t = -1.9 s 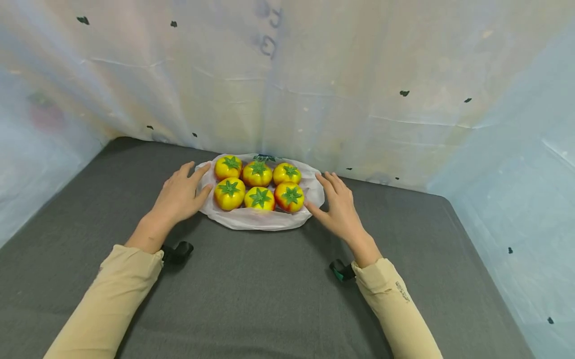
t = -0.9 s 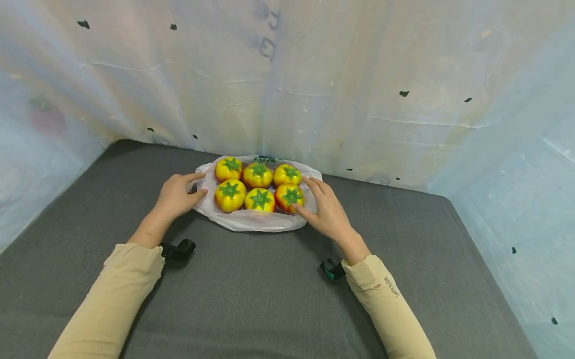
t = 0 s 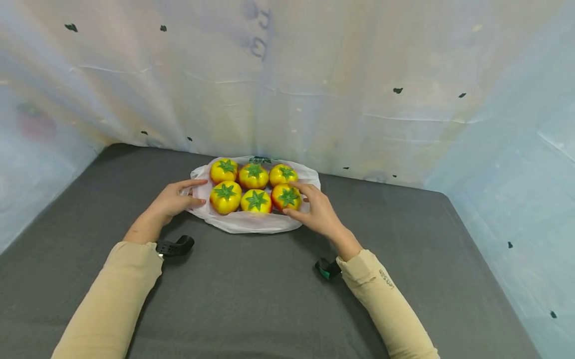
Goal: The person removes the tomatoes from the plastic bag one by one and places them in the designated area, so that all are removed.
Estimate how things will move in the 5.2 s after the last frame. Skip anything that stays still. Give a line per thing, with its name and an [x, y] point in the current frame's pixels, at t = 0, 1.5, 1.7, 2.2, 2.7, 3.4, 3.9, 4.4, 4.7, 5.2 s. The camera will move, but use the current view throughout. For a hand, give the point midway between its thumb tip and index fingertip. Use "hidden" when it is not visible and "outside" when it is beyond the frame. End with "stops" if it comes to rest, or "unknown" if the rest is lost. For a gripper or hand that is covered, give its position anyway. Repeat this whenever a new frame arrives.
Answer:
yellow-red tomato: [287, 197] [290, 194] [292, 192] [301, 187] [312, 181] [330, 175] [336, 180] [335, 185] stops
right hand: [283, 198] [286, 193] [289, 191] [296, 186] [309, 180] [327, 173] [334, 177] stops

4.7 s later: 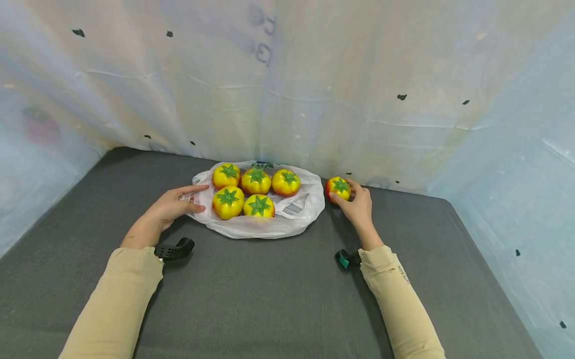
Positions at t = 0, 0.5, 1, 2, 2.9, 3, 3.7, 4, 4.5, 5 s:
right hand: [336, 187] [339, 186] [344, 181] [317, 170] [291, 174] [289, 175] [284, 182] stops

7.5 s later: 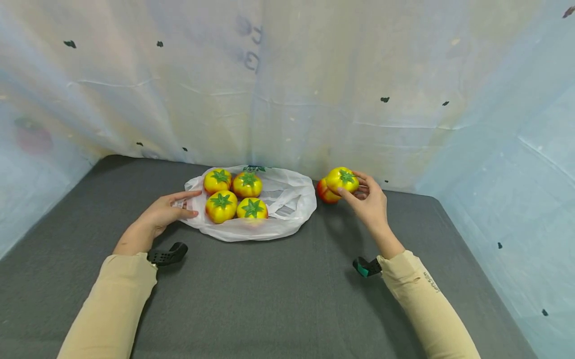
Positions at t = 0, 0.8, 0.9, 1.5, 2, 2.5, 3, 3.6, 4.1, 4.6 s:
yellow-red tomato: [342, 182] [356, 183] [357, 185] [359, 192] [361, 196] stops
right hand: [343, 180] [358, 181] [359, 183] [362, 190] [365, 194] [366, 193] [370, 189] [359, 177] [330, 176] [309, 179]

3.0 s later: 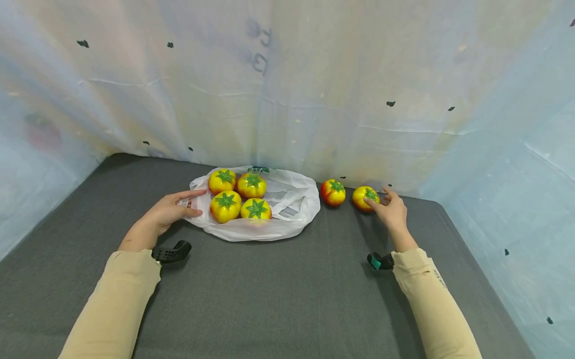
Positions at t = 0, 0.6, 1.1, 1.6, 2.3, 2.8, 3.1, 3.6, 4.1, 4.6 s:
right hand: [374, 192] [363, 180] [334, 178] [313, 181] [287, 189] [270, 199] [262, 204] [255, 208] stops

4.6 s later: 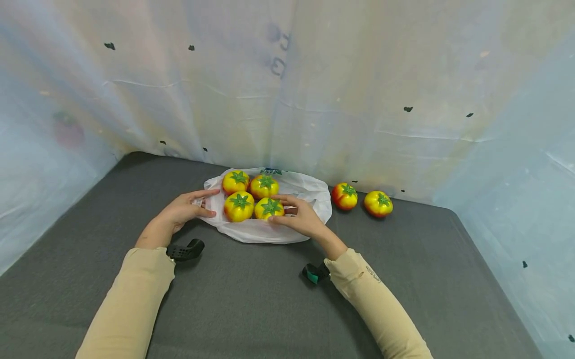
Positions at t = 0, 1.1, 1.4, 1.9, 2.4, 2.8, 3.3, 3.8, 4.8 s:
yellow-red tomato: [269, 209] [286, 201] [291, 201] [305, 201] [318, 202] [330, 201] [346, 203] [357, 206] [388, 205]
right hand: [267, 209] [286, 198] [291, 198] [305, 198] [319, 199] [331, 199] [347, 200] [358, 202] [391, 200]

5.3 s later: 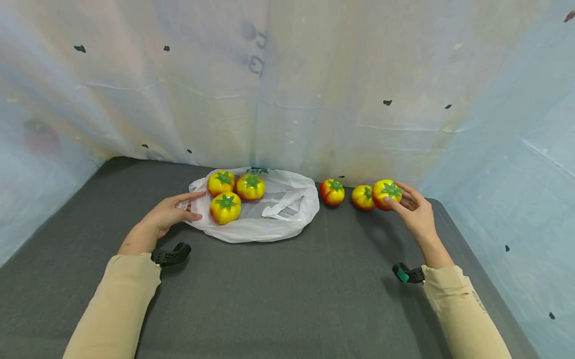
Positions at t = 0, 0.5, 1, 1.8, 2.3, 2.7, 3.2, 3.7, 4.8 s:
yellow-red tomato: [386, 194] [396, 194] [399, 199] stops
right hand: [390, 189] [400, 187] [405, 193] [403, 199] [404, 198] [406, 198] [411, 194] [403, 187] [373, 187]

